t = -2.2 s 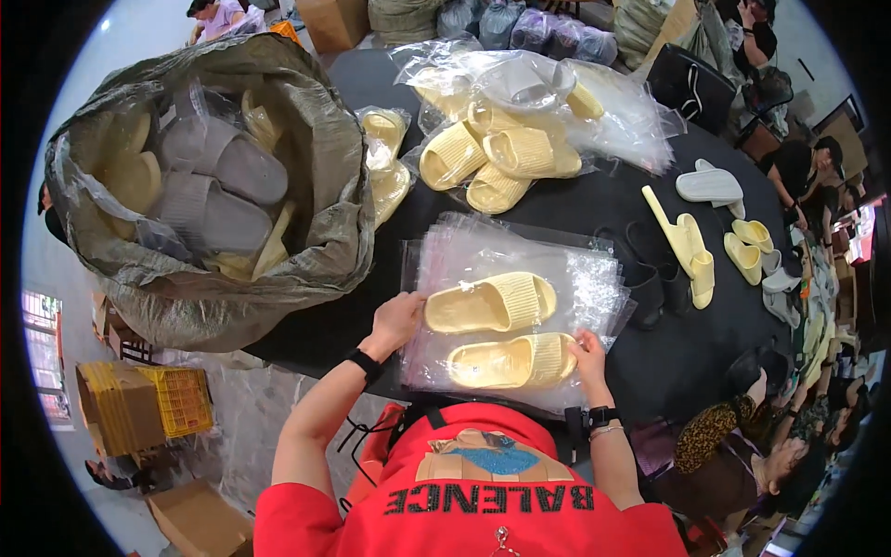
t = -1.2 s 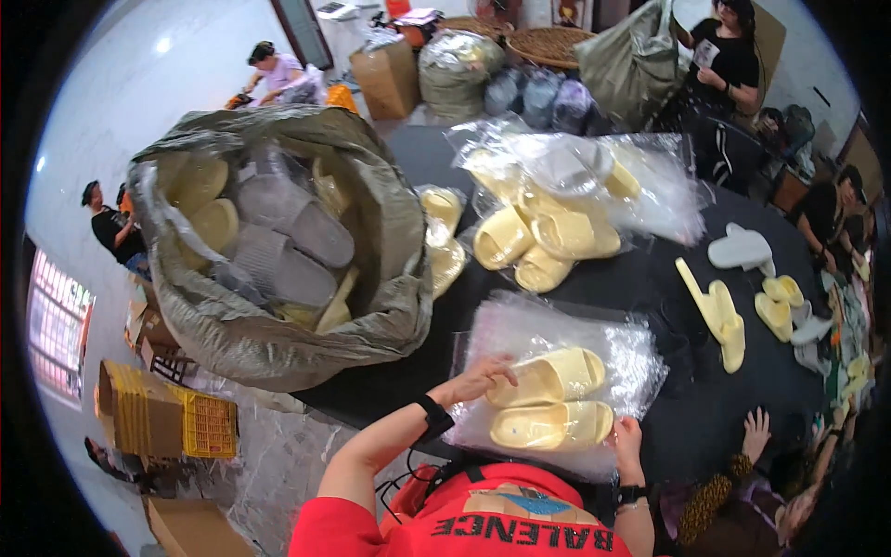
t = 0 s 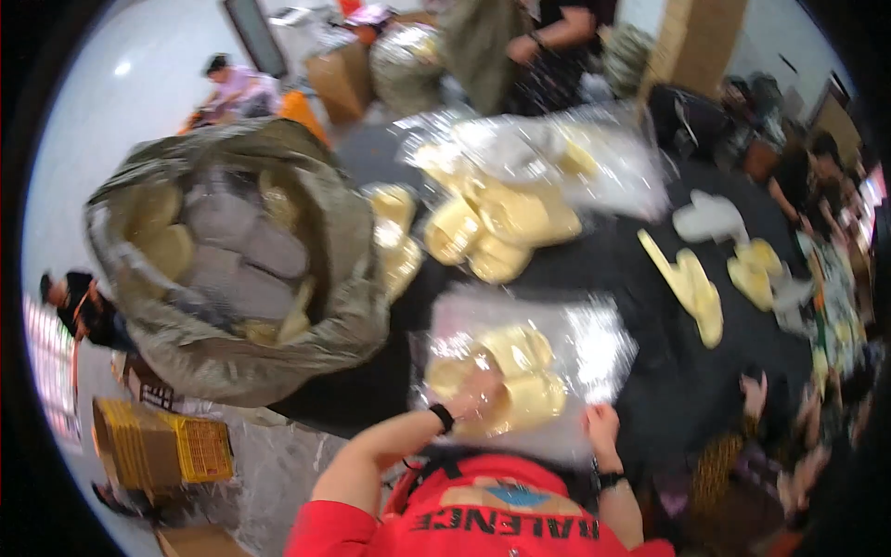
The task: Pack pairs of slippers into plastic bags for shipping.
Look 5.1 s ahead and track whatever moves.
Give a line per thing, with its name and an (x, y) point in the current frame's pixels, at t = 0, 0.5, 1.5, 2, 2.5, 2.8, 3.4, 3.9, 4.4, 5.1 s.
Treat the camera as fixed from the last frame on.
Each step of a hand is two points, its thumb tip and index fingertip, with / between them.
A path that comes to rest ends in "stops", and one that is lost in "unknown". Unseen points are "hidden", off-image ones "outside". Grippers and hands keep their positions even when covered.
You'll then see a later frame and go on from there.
pair of yellow slippers: (501, 379) (393, 373) (488, 393) (575, 318) (753, 349) stops
clear plastic bag: (518, 382) (520, 376) (517, 363) (504, 390) (537, 371) (529, 363) (519, 368) hidden hidden hidden
pair of gray slippers: (239, 258) (239, 258) (239, 258) (239, 258) (239, 258) (239, 258) (239, 258) (237, 253) (266, 242) (341, 219)
clear plastic bag: (237, 248) (237, 248) (237, 248) (237, 248) (237, 248) (237, 248) (237, 248) (230, 244) (263, 235) (352, 214)
left hand: (492, 392)/(492, 384) (379, 368)/(383, 355) (478, 400)/(486, 388) (569, 328)/(581, 314) (491, 370)/(501, 342) (452, 366)/(440, 335) (435, 350)/(426, 328) (253, 250)/(240, 249) (295, 255)/(284, 250) (281, 286)/(302, 298)
right hand: (589, 408)/(588, 416) (595, 411)/(595, 408) (573, 427)/(575, 413) (570, 423)/(572, 408) (571, 422)/(568, 410) (585, 434)/(582, 424) (586, 404)/(617, 382) (598, 408)/(618, 387) (601, 412)/(619, 399) (574, 390)/(588, 368)

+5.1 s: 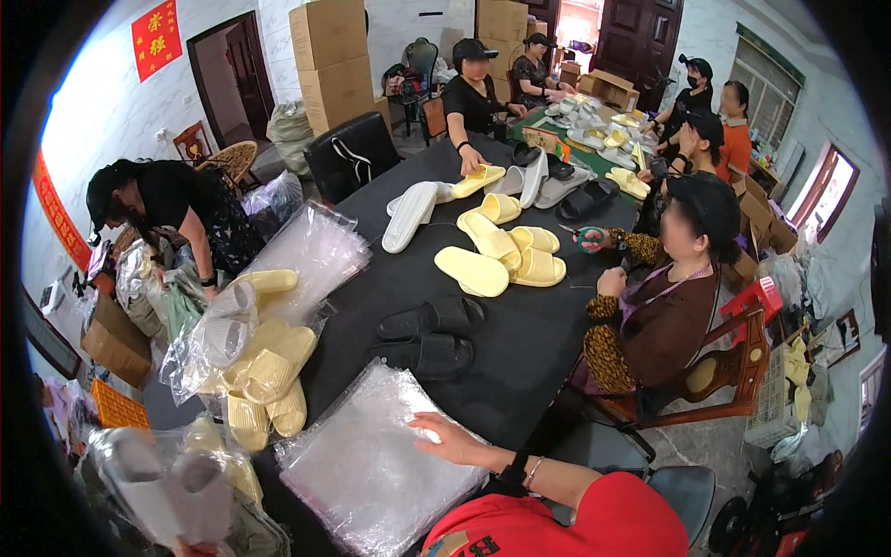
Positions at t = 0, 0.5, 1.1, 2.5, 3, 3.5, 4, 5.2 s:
pair of gray slippers: (164, 487) (375, 469) (353, 468) (378, 453) (384, 440) (362, 463) (315, 505) (311, 465)
clear plastic bag: (164, 480) (375, 465) (369, 466) (382, 457) (390, 446) (386, 459) (392, 461) (385, 465)
left hand: (180, 549)/(193, 548) (381, 488)/(385, 487) (345, 502)/(341, 494) (363, 479)/(363, 471) (370, 461)/(368, 454) (361, 479)/(358, 460) (320, 523)/(314, 520) (318, 489)/(311, 476)
right hand: (419, 445)/(411, 422) (414, 470)/(404, 460) (433, 443)/(432, 445) (437, 435)/(430, 409) (444, 428)/(449, 433) (464, 416)/(466, 420) (474, 415)/(480, 419) (465, 458)/(457, 447)

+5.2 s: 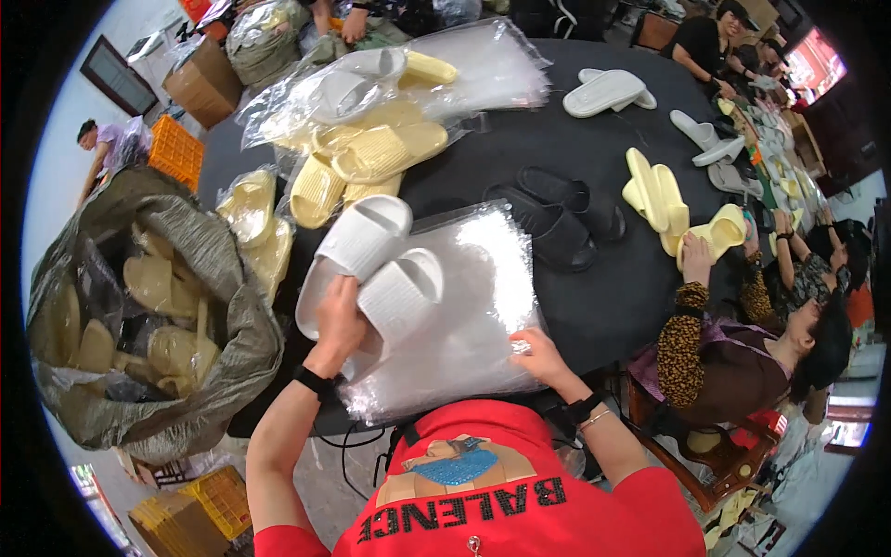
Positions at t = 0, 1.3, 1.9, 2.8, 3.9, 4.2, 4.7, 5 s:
pair of gray slippers: (370, 278) (584, 179) (642, 179) stops
pair of yellow slippers: (160, 281) (160, 281) (160, 281) (160, 281) hidden hidden hidden (152, 258)
clear plastic bag: (157, 281) (157, 281) (157, 281) (157, 281) hidden hidden hidden (155, 259)
left hand: (355, 303)/(358, 286) (540, 221)/(569, 194) (417, 339)/(410, 302) (201, 239)/(172, 237) (164, 226)/(155, 230) (155, 243)/(151, 248) (157, 228)/(157, 233) (140, 243)/(131, 242)
right hand: (515, 354)/(515, 338) (498, 350)/(497, 346) (512, 354)/(511, 345) (500, 376)/(494, 344) (493, 382)/(491, 346) (492, 381)/(483, 343) (495, 381)/(488, 345) (489, 381)/(480, 345)

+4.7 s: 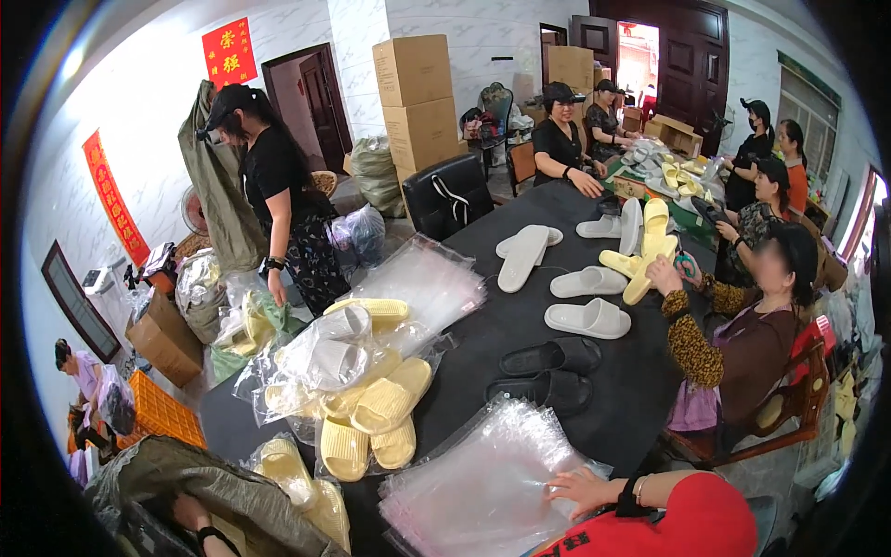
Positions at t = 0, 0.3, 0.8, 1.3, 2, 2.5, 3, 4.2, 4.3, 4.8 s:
pair of yellow slippers: hidden (202, 528) (315, 535) (509, 502) (502, 479) (503, 487) (504, 489) (443, 525) (514, 468) (410, 532)
clear plastic bag: hidden (204, 528) (325, 551) (516, 503) (500, 495) (505, 503) (506, 506) (516, 490) (505, 505) (506, 497)
left hand: (182, 496)/(182, 500) (176, 511)/(165, 508) (203, 525)/(193, 517) (535, 462)/(533, 443) (461, 554)/(460, 544) outside (513, 510)/(498, 496) (435, 551)/(415, 537) (513, 494)/(501, 479) (412, 541)/(404, 536)
right hand: (573, 519)/(549, 499) (568, 522)/(543, 503) (555, 518)/(532, 491) (557, 493)/(547, 476) (577, 449)/(577, 436) (582, 443)/(582, 440) (573, 451)/(573, 448) (594, 453)/(593, 458) (586, 463)/(584, 467) (581, 470)/(586, 468)

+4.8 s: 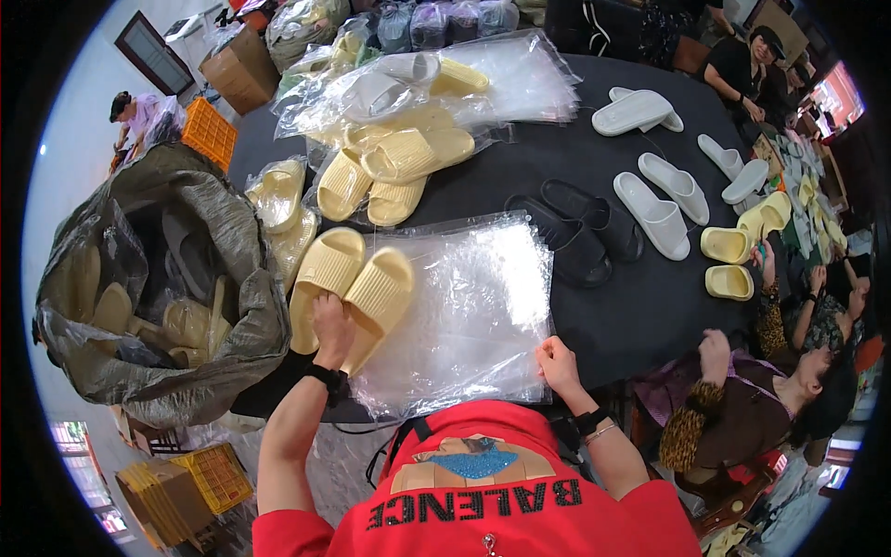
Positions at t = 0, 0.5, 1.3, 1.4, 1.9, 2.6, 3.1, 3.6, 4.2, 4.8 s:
pair of yellow slippers: (351, 297) (447, 280) (595, 242) (631, 228) (662, 234) stops
clear plastic bag: (452, 317) (447, 316) (488, 310) (488, 310) (444, 306) hidden hidden hidden hidden hidden
left hand: (347, 307)/(343, 298) (437, 289)/(440, 279) (533, 271)/(553, 252) (500, 273)/(513, 253) (348, 336)/(316, 315) (373, 294)/(365, 263) (398, 390)/(392, 390) (365, 322)/(328, 306) (356, 318)/(321, 285) (408, 282)/(390, 249)
right hand: (538, 347)/(543, 350) (534, 353)/(539, 354) (605, 302)/(629, 280) (620, 281)/(650, 282) (523, 329)/(529, 310) (541, 350)/(554, 325) (502, 383)/(510, 332) (504, 326)/(537, 295) stops

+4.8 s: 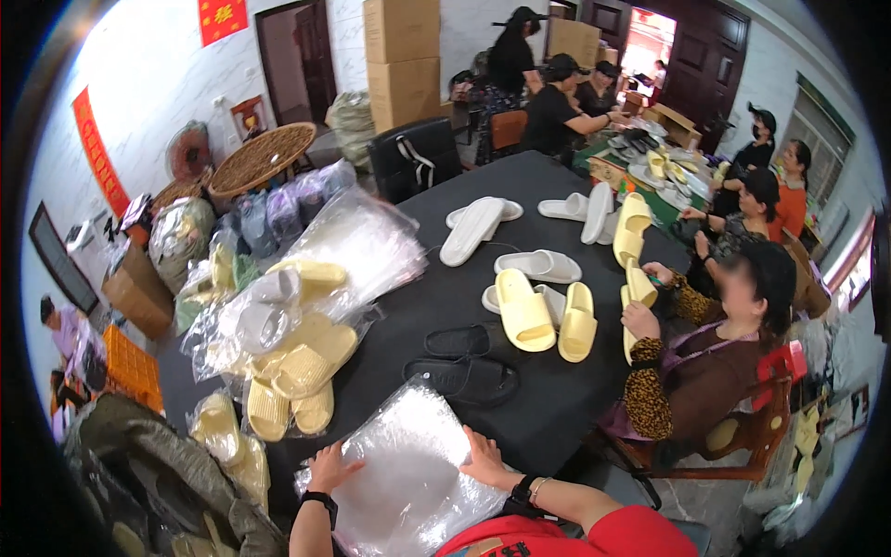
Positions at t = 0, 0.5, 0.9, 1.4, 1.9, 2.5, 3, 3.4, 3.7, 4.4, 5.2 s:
pair of yellow slippers: (205, 550) (205, 550) (205, 550) (209, 549) (156, 496) (422, 460) (428, 462) (431, 469) (425, 471) (330, 529) (418, 460)
clear plastic bag: (201, 548) (201, 548) (201, 548) (200, 544) (142, 472) (395, 459) (404, 461) (415, 473) (411, 476) (409, 485) (400, 483)
left hand: (364, 465)/(335, 444) (387, 484)/(365, 458) (330, 470)/(318, 456) (241, 547)/(227, 542) (144, 514)/(143, 507) (431, 538)/(436, 534) (340, 476)/(344, 476) (401, 531)/(409, 519) (420, 486)/(416, 462) (338, 537)/(326, 526) (425, 462)/(422, 454)
right hand: (460, 466)/(466, 427) (466, 505)/(446, 474) (480, 506)/(461, 466) (479, 503)/(460, 464) (481, 501)/(462, 463) (466, 452)/(461, 437) (480, 452)/(481, 435) (481, 445)/(480, 428) (474, 442)/(471, 431) (473, 436)/(475, 441) (497, 459)/(499, 453)

